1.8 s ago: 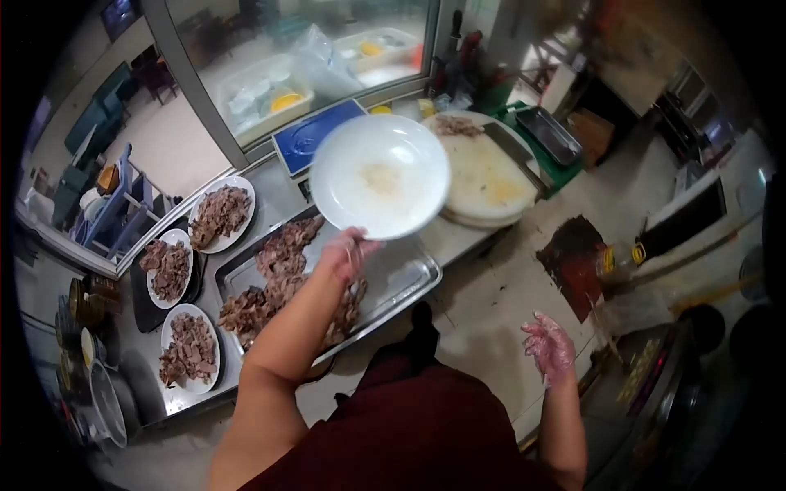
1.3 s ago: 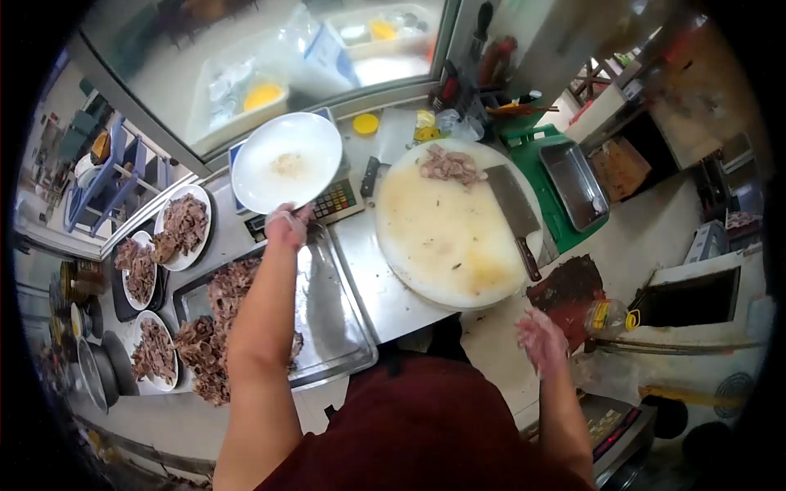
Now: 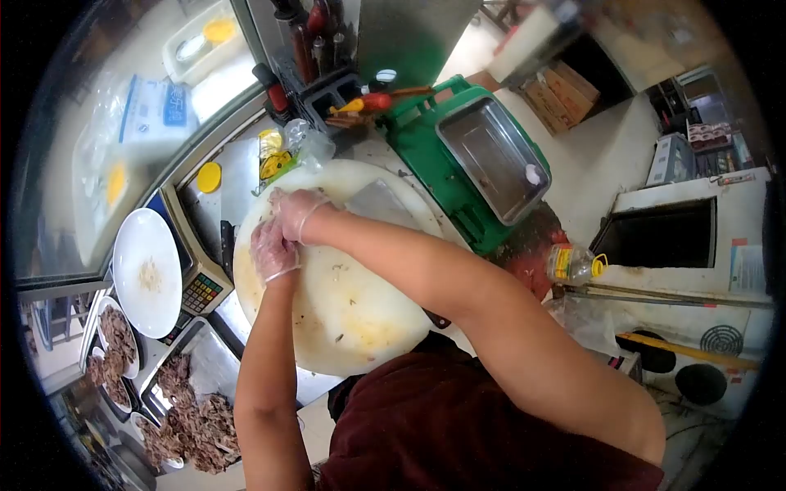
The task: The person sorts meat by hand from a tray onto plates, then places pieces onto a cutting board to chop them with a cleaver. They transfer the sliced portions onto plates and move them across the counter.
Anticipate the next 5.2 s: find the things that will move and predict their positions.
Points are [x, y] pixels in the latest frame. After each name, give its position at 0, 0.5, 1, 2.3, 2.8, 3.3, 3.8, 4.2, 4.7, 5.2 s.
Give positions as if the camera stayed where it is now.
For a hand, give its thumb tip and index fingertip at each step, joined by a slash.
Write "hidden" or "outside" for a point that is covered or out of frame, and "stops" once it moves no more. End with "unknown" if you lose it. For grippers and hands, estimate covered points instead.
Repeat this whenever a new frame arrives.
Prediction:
cleaver with dark brown handle: [383, 209] [383, 209] [383, 209] [366, 277] [330, 324] stops
large bony piece of cooked meat: [210, 427] [210, 427] [210, 427] [210, 427] [216, 425] [224, 416] [222, 420] [224, 425] [211, 427] [219, 406]
left hand: [285, 235]/[284, 215] [293, 231]/[290, 216] [299, 209]/[287, 192] [236, 453]/[222, 451] [223, 454]/[197, 452] [222, 451]/[200, 445] [221, 449]/[201, 446] [218, 449]/[198, 445] [203, 456]/[185, 452] [218, 436]/[204, 431]
right hand: [290, 226]/[286, 206] [296, 229]/[299, 222] [489, 203]/[500, 180] [418, 307]/[402, 284] [232, 421]/[221, 408] [209, 406]/[207, 383] [199, 415]/[208, 411] [195, 410]/[203, 424] [187, 417]/[190, 427] [192, 400]/[191, 401]

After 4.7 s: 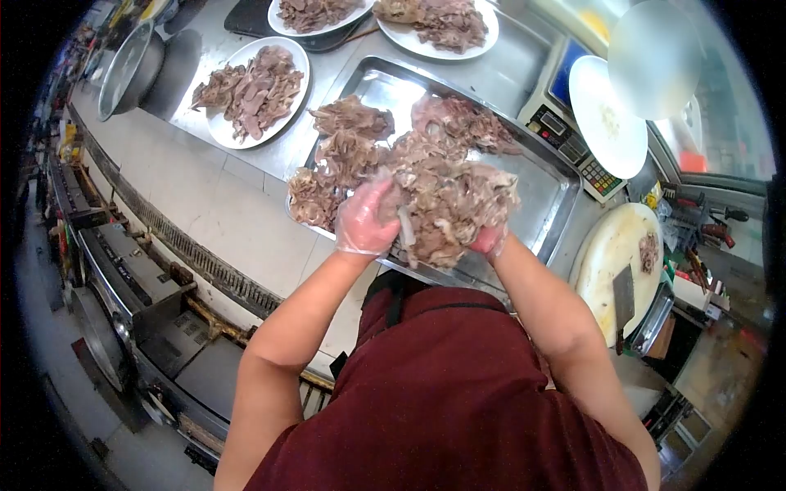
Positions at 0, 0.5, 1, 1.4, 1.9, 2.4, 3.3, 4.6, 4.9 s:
large bony piece of cooked meat: [446, 209] [479, 212] [481, 215] [477, 220] [481, 225] [481, 224] [482, 224] [470, 214] [470, 216]
left hand: [391, 211]/[385, 176] [443, 226]/[436, 200] [463, 209]/[488, 176] [456, 210]/[485, 191] [451, 209]/[483, 193] [481, 243]/[485, 196] [466, 224]/[486, 210] [476, 245]/[493, 215] [481, 246]/[493, 215]
right hand: [472, 177]/[435, 176] [539, 197]/[505, 182] [518, 233]/[491, 212] [521, 240]/[497, 214] [532, 243]/[493, 220] [521, 214]/[496, 199] [541, 216]/[516, 196] [491, 251]/[484, 220] [509, 250]/[504, 220]

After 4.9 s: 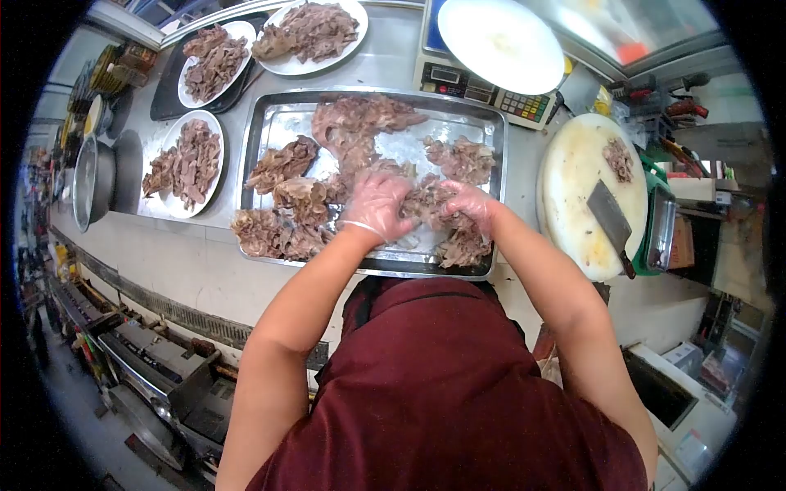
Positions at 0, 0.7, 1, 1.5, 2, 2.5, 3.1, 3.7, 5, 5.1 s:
cleaver with dark brown handle: [610, 221] [610, 221] [610, 221] [610, 221] [610, 221] [610, 221] [593, 219] [617, 245] [583, 232] [580, 230]
long strip of cooked meat: [429, 203] [431, 217] [443, 204] [473, 192] [486, 185] [575, 190] [575, 172] stops
ragged chunk of cooked meat: [463, 245] [463, 245] [463, 245] [463, 245] [463, 245] [479, 232] [571, 219] [578, 229] stops
left hand: [410, 221]/[410, 187] [415, 219]/[421, 191] [416, 212]/[416, 190] [406, 210]/[406, 205] [449, 260]/[456, 229] [481, 250]/[480, 228] [584, 215]/[573, 192] [586, 225]/[568, 220] [578, 245]/[564, 238] [579, 246]/[565, 239]
right hand: [443, 213]/[434, 188] [416, 212]/[419, 206] [433, 205]/[431, 196] [473, 181]/[468, 164] [522, 172]/[496, 164] [614, 181]/[597, 177] [624, 266]/[628, 246] [635, 282]/[633, 269] [632, 261]/[621, 266] [630, 262]/[621, 268]

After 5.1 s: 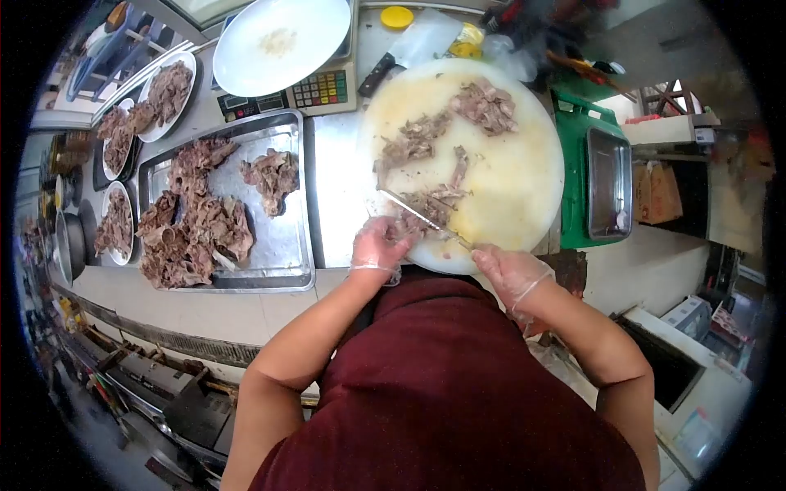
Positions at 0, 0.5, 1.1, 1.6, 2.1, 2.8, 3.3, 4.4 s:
cleaver with dark brown handle: [420, 216] [422, 218] [446, 215] [421, 221] [424, 209] [399, 220] [414, 226] [416, 233]
left hand: [413, 238]/[393, 233] [413, 240]/[400, 224] [410, 242]/[397, 227] [412, 244]/[401, 228] [408, 247]/[396, 231] [407, 249]/[402, 238] [393, 243]/[395, 228] [391, 237]/[378, 233]
right hand: [478, 254]/[485, 259] [471, 251]/[481, 254] [485, 253]/[487, 250] [469, 255]/[478, 262] [467, 243]/[471, 248] [437, 247]/[446, 256] [458, 259]/[460, 259] [454, 255]/[463, 261]

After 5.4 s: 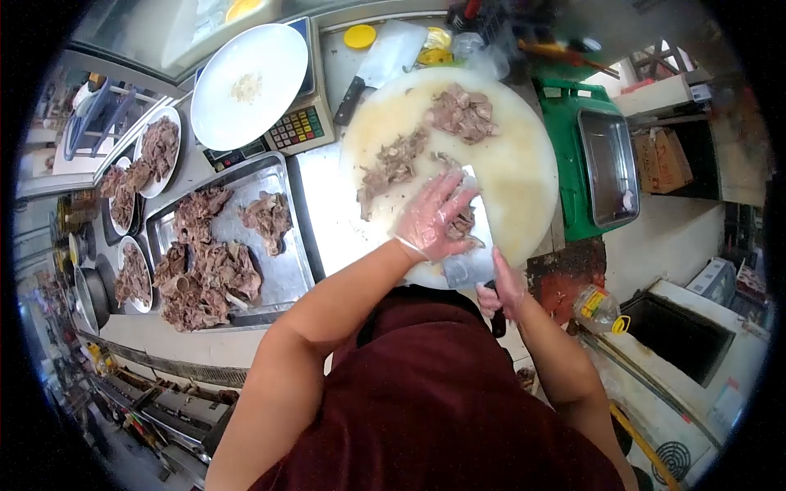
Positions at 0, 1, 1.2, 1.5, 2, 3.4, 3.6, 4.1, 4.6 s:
cleaver with dark brown handle: [470, 241] [261, 111] [293, 106] [444, 123] [487, 223] [439, 200] [432, 209] [419, 235] [512, 203]
long strip of cooked meat: [392, 166] [392, 166] [392, 166] [392, 166] [417, 177] [433, 196] [434, 196] [433, 201] [448, 183]
ragged chunk of cooked meat: [454, 216] [241, 72] [248, 72] [245, 80] [246, 87] stops
left hand: [467, 244]/[475, 189] [259, 79]/[241, 55] [264, 78]/[237, 50] [263, 72]/[243, 50] [403, 217]/[414, 191] [398, 229]/[392, 218] [399, 229]/[394, 217] [389, 248]/[375, 239] [447, 201]/[428, 165]
right hand: [498, 244]/[479, 283] [285, 89]/[273, 118] [330, 93]/[310, 139] [496, 143]/[456, 190] [519, 250]/[506, 281] [479, 251]/[477, 252] [466, 251]/[468, 253] [461, 275]/[465, 271] [532, 236]/[533, 240]

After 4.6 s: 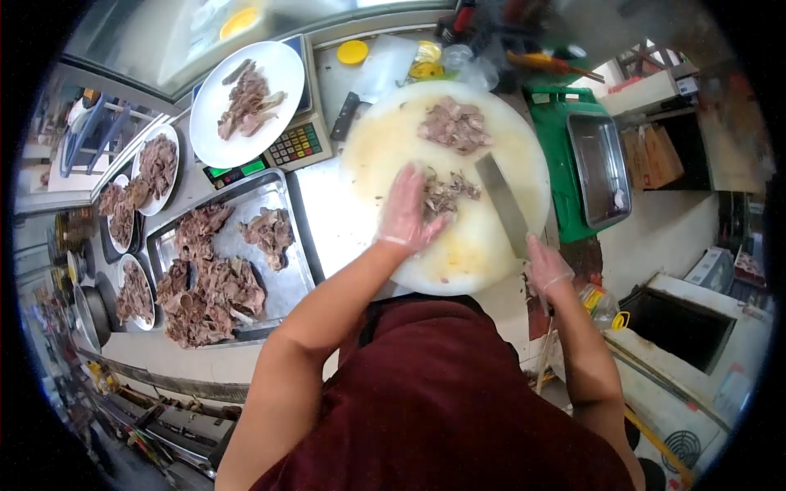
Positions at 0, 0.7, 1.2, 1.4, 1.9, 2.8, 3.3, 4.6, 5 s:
cleaver with dark brown handle: [506, 209] [431, 254] [294, 113] [326, 103] [373, 156] [501, 234] [486, 219] stops
long strip of cooked meat: [445, 193] [410, 202] [250, 82] [253, 85] [268, 105] [262, 95] stops
left hand: [444, 211]/[425, 177] [428, 214]/[403, 181] [285, 74]/[255, 51] [290, 74]/[265, 55] [278, 72]/[270, 56] [392, 217]/[386, 183] [276, 246]/[265, 222] [306, 307]/[296, 289] [274, 256]/[264, 232]
right hand: [527, 239]/[528, 243] [450, 239]/[442, 271] [324, 106]/[315, 148] [359, 103]/[345, 146] [415, 179]/[416, 220] [525, 269]/[515, 295] [513, 248]/[514, 271] [510, 245]/[506, 269] [512, 242]/[504, 273]

